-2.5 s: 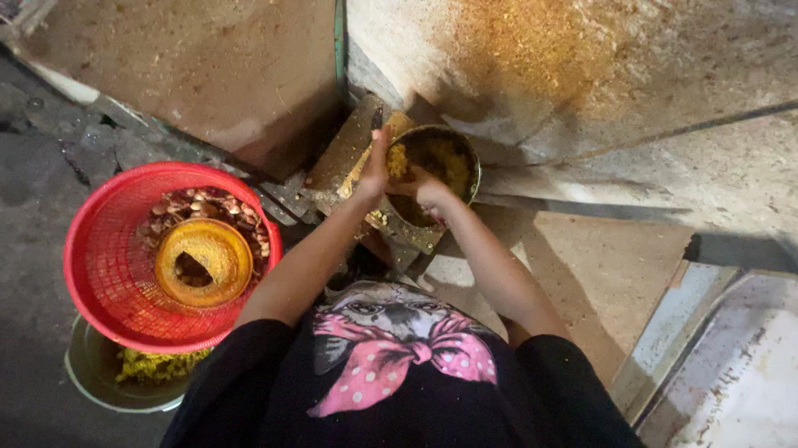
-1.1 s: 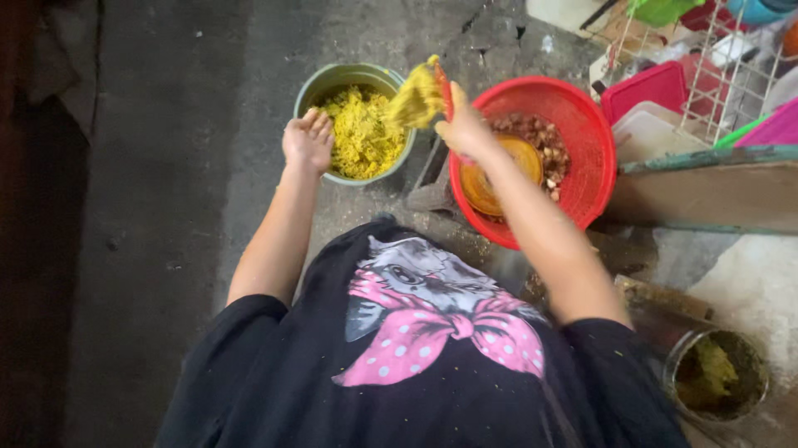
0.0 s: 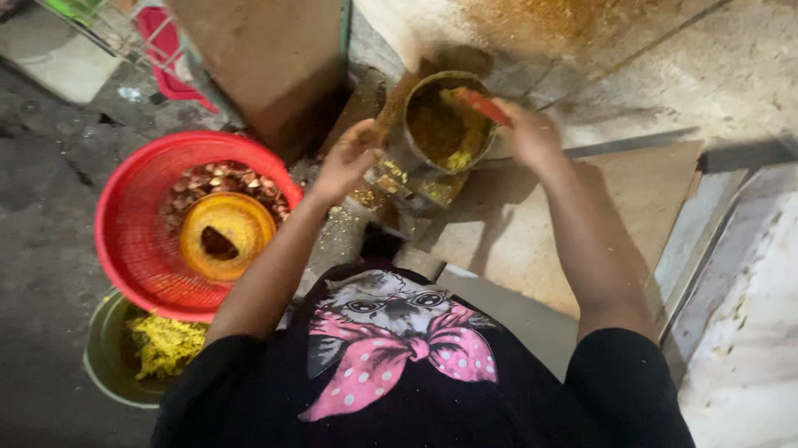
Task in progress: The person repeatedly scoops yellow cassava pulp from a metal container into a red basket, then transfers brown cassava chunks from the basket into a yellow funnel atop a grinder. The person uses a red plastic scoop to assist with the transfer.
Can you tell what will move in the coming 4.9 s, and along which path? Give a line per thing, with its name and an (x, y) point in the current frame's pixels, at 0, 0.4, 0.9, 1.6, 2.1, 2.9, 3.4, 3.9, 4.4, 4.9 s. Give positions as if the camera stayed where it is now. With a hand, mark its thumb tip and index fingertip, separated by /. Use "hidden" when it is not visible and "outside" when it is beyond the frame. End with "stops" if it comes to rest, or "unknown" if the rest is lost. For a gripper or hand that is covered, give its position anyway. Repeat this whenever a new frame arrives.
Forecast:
red-orange plastic scoop: (481, 106) (465, 100) (458, 136) (444, 159) (434, 174) (447, 155) (455, 159) (360, 156) (102, 261) (110, 296)
left hand: (377, 155)/(374, 122) (433, 129)/(425, 117) (442, 149)/(443, 157) (436, 149)/(435, 153) (431, 149)/(429, 150) (449, 126)/(446, 123) (419, 140)/(426, 133) (328, 133)/(329, 128) outside/(6, 279) (15, 342)/(2, 340)
right hand: (504, 126)/(498, 96) (458, 108)/(458, 98) (462, 146)/(465, 145) (442, 178)/(445, 181) (440, 175)/(440, 177) (441, 163)/(440, 164) (460, 166)/(463, 168) (363, 170)/(370, 166) (132, 278)/(112, 251) (150, 307)/(117, 286)

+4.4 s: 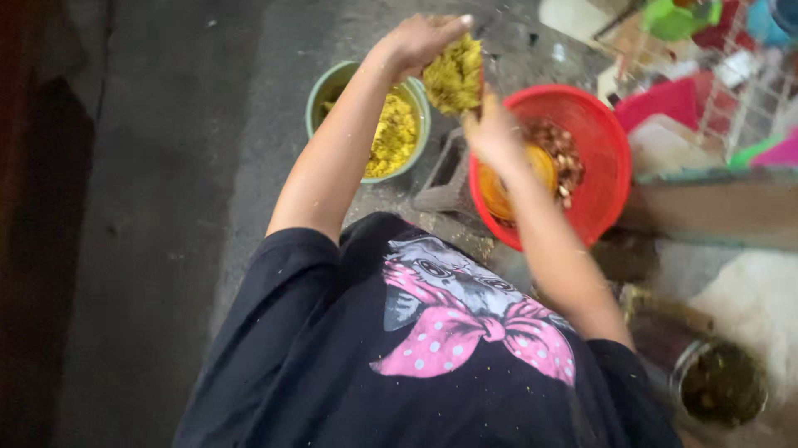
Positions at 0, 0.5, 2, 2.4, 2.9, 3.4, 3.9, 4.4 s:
red-orange plastic scoop: (480, 90) (431, 98) hidden (691, 348) (712, 364) (678, 369) (650, 347) (625, 326)
left hand: (468, 25)/(461, 32) (386, 47)/(384, 37) (658, 349)/(738, 300) (640, 343)/(742, 307) (648, 346)/(747, 306) (649, 345)/(748, 304) (655, 347)/(756, 305) (636, 347)/(731, 301)
right hand: (471, 117)/(487, 93) (430, 132)/(439, 100) (697, 348)/(698, 343) (662, 343)/(664, 343) (667, 349)/(667, 348) (643, 340)/(642, 337) (606, 319)/(603, 318) (623, 332)/(620, 331)

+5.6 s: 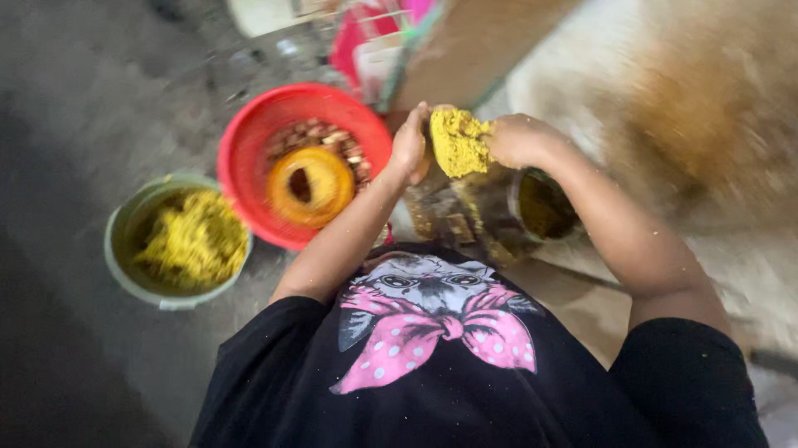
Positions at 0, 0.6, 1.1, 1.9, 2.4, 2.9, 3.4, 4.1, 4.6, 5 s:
red-orange plastic scoop: (476, 142) (205, 116) (168, 156) (168, 172) (409, 170) (626, 214) (593, 223) (564, 231) hidden hidden
left hand: (423, 106)/(451, 111) (88, 129)/(133, 136) (99, 196)/(123, 192) (160, 186)/(152, 178) (199, 139)/(155, 105) (501, 172)/(493, 82) (489, 232)/(505, 150) (489, 232)/(507, 149) (483, 246)/(506, 165) (491, 246)/(515, 163)
right hand: (493, 148)/(496, 146) (204, 116)/(215, 112) (191, 168)/(176, 146) (184, 188)/(174, 169) (418, 177)/(412, 182) (602, 232)/(627, 218) (522, 220)/(519, 215) (521, 227)/(522, 217) (503, 244)/(501, 240) (483, 239)/(482, 238)

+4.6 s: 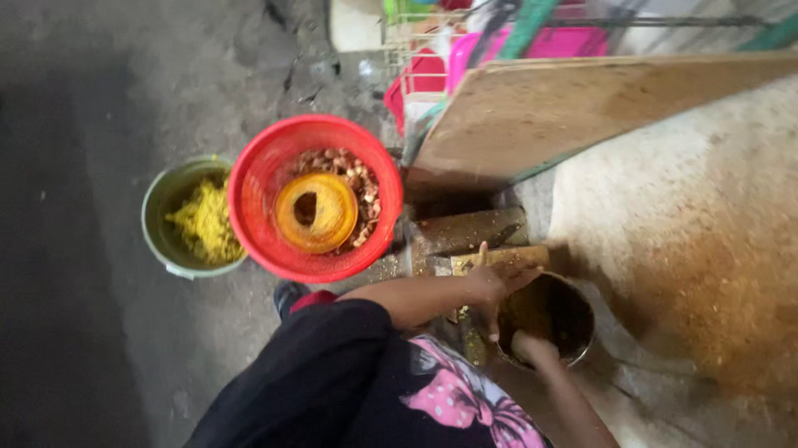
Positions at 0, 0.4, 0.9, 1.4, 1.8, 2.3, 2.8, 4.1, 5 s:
red-orange plastic scoop: hidden hidden hidden (534, 301) (536, 297) (464, 234) (272, 139) (515, 384) (501, 383)
left hand: (489, 341)/(539, 269) (496, 344)/(548, 270) (509, 345)/(559, 269) (538, 272)/(531, 219) (515, 229)/(517, 213) (431, 176)/(449, 171) (185, 109)/(205, 97) (303, 178)/(295, 163) (284, 153)/(278, 146)
right hand: (507, 335)/(507, 327) (490, 322)/(489, 319) (501, 303)/(501, 300) (518, 306)/(524, 313) (519, 309)/(540, 322) (441, 254)/(469, 251) (277, 156)/(294, 142) (496, 389)/(497, 386) (485, 390)/(484, 387)

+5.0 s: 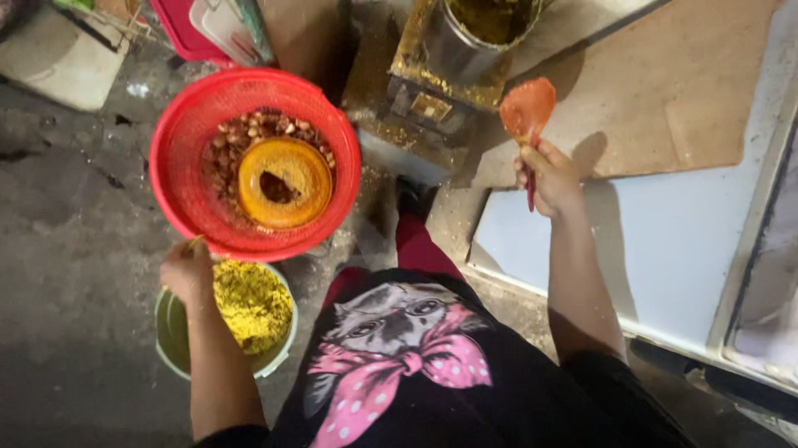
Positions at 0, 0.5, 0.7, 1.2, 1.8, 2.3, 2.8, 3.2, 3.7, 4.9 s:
red-orange plastic scoop: (529, 129) (524, 99) (550, 77) outside (498, 6) (497, 14) (495, 22) (512, 27) hidden (483, 21)
left hand: (203, 242)/(196, 243) (212, 294)/(159, 317) (173, 245)/(120, 263) (359, 42)/outside (458, 80)/outside (459, 83)/outside (457, 79)/outside (459, 81)/outside (458, 78)/outside (429, 22)/(378, 13)
right hand: (526, 150)/(523, 149) (520, 121)/(517, 124) (563, 91)/(548, 101) (528, 15)/outside (460, 13)/(457, 9) (475, 41)/(458, 31) (459, 43)/(464, 46) (470, 57)/(476, 57) (440, 85)/(447, 83) (484, 43)/(502, 41)

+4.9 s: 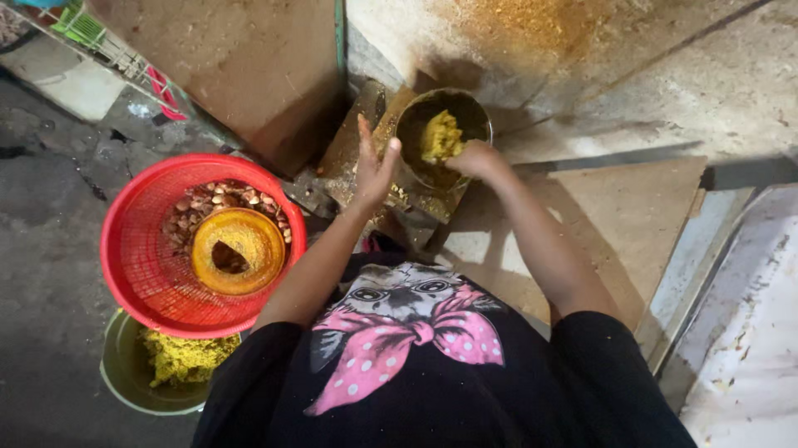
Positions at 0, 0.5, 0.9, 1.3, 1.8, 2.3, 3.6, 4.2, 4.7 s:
red-orange plastic scoop: (449, 147) (457, 149) (290, 170) (90, 257) (115, 273) (454, 172) hidden (476, 162) (491, 156)
left hand: (396, 143)/(358, 119) (359, 138)/(370, 128) (214, 170)/(228, 149) (8, 373)/(29, 345) (60, 316)/(82, 285) (339, 147)/(352, 138) (481, 207)/(448, 130) (489, 205)/(440, 134) (424, 208)/(357, 154)
right hand: (445, 164)/(462, 166) (445, 173)/(460, 164) (292, 198)/(319, 182) (136, 265)/(123, 244) (146, 288)/(139, 283) (450, 176)/(448, 178) (462, 166)/(455, 168) (478, 175)/(472, 177) (498, 169)/(493, 168)

